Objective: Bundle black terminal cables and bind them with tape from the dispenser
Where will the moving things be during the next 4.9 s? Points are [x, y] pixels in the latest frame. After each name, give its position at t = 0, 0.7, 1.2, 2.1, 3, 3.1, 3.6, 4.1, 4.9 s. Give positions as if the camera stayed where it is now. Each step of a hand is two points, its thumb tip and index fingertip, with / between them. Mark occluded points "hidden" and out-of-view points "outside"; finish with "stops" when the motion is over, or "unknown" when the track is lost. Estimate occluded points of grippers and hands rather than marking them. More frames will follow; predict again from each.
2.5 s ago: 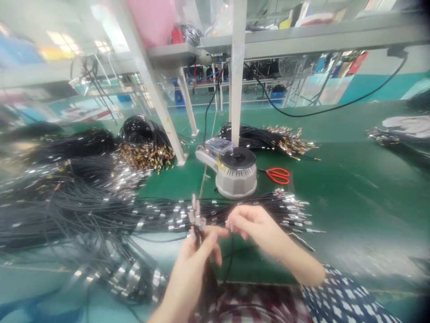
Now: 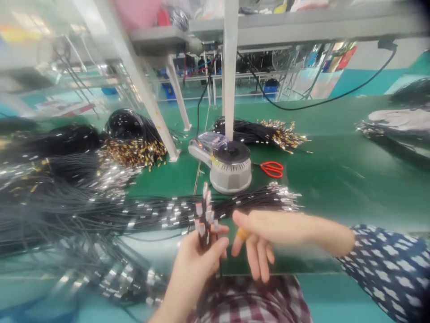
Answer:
yellow tape strip: [241, 235] [228, 232] [228, 233] [224, 229] [223, 232] [222, 233] [224, 233] [224, 232] [216, 228]
yellow tape strip: hidden [259, 218] [257, 210] stops
left hand: [230, 236]/[225, 232] [229, 234]/[223, 236] [229, 239]/[223, 240] [227, 239]/[220, 236] [226, 240]/[218, 235] [225, 239]/[218, 234] [226, 241]/[218, 237] [228, 241]/[222, 235] [219, 234]/[216, 237]
right hand: [232, 215]/[238, 269] [232, 234]/[240, 221] [231, 233]/[241, 219] [225, 233]/[240, 221] [225, 233]/[241, 222] [226, 232]/[241, 222] [224, 233]/[241, 222] [223, 230]/[240, 224] [223, 227]/[239, 221]

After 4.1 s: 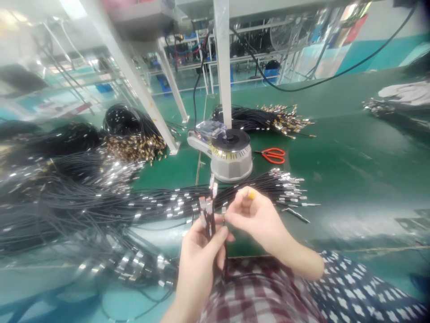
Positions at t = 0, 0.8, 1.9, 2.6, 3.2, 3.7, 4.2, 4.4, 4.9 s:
bunch of black terminal cables: [210, 226] [204, 221] [206, 224] [209, 221] [202, 225] [207, 226] [200, 219] [203, 220] [204, 222]
yellow tape strip: [252, 195] [253, 195] [239, 195] [249, 187] [249, 192] [239, 202] [230, 213] [226, 217] [230, 211]
left hand: [229, 225]/[223, 220] [220, 219]/[217, 223] [225, 223]/[222, 235] [223, 220]/[226, 225] [228, 223]/[224, 225] [229, 224]/[226, 215] [224, 217]/[218, 221] [226, 218]/[220, 217] [225, 221]/[221, 210]
right hand: [223, 215]/[240, 209] [223, 212]/[239, 206] [216, 217]/[233, 204] [224, 209]/[231, 197] [224, 217]/[231, 201] [242, 245]/[228, 244] [233, 233]/[228, 200] [229, 218]/[238, 206] [228, 213]/[238, 201]

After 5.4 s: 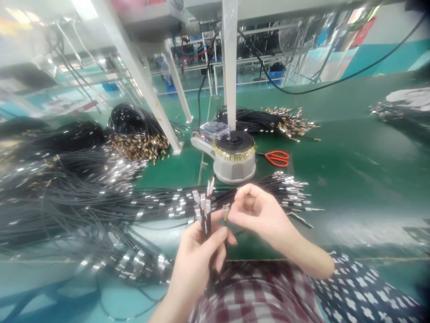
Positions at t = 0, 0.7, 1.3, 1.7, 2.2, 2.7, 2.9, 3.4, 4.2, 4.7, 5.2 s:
yellow tape strip: [227, 214] [224, 217] [219, 219] [219, 214] [222, 219] [222, 218] [222, 218] [222, 218] [220, 219] [218, 223] [215, 219]
left hand: [227, 226]/[229, 213] [226, 228]/[227, 214] [222, 223]/[218, 229] [223, 222]/[216, 227] [226, 225]/[218, 229] [228, 227]/[220, 230] [227, 227]/[220, 229] [224, 226]/[219, 229] [225, 225]/[221, 225] [224, 224]/[225, 232] [221, 223]/[217, 230]
right hand: [227, 214]/[238, 203] [226, 214]/[240, 209] [224, 213]/[240, 205] [225, 213]/[241, 207] [226, 217]/[240, 209] [225, 217]/[239, 208] [224, 217]/[237, 207] [224, 217]/[236, 204] [221, 217]/[244, 208] [216, 222]/[232, 203] [221, 217]/[233, 202]

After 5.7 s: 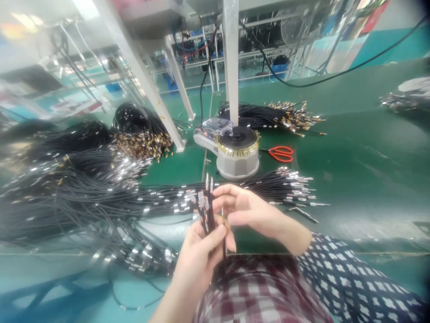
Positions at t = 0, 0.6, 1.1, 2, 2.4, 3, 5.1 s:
bunch of black terminal cables: [208, 222] [213, 224] [213, 226] [213, 209] [210, 213] [220, 213] hidden
yellow tape strip: [225, 221] [225, 227] [227, 230] [225, 201] [226, 209] hidden hidden
left hand: [229, 222]/[226, 234] [232, 229]/[230, 237] [232, 232]/[228, 241] [232, 207]/[228, 214] [230, 214]/[232, 222] [238, 218]/[236, 217] unknown
right hand: [227, 223]/[216, 197] [226, 233]/[216, 199] [230, 234]/[217, 202] [246, 201]/[251, 199] [228, 206]/[227, 213] [246, 214]/[251, 222] [252, 125]/[251, 125]

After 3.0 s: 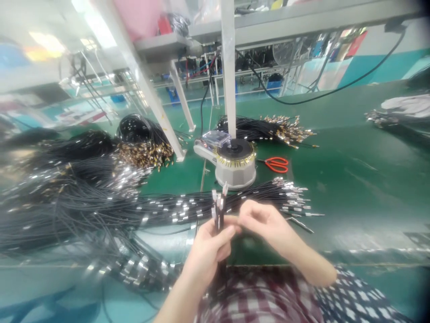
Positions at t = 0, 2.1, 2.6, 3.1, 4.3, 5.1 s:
bunch of black terminal cables: [219, 222] hidden hidden [214, 222] [209, 228] [205, 224]
right hand: [244, 223]/[249, 231] [250, 138]/[249, 137] [256, 131]/[256, 130] [253, 143]/[252, 138] [227, 222]/[230, 228] [226, 219]/[228, 228]

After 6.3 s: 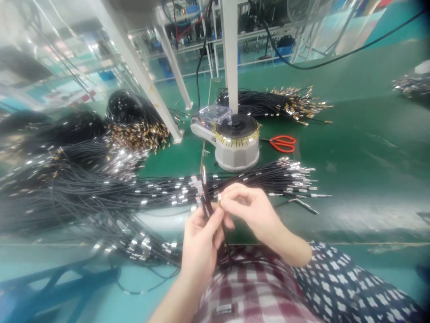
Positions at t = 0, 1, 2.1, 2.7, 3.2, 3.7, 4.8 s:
bunch of black terminal cables: [208, 207] [213, 210] [200, 213] [200, 211] [195, 214] [200, 214] [198, 209]
yellow tape strip: hidden [286, 256] [238, 202] [223, 206] [219, 206] stops
left hand: [224, 206]/[224, 212] [230, 213]/[228, 215] [222, 208]/[222, 209] [225, 209]/[220, 210] [220, 211]/[215, 200] [223, 211]/[215, 201] [218, 207]/[218, 212]
right hand: [222, 202]/[227, 212] [240, 193]/[233, 188] [241, 203]/[245, 195] [225, 206]/[238, 200] [221, 207]/[234, 200] [218, 205]/[233, 203] [219, 202]/[235, 196]

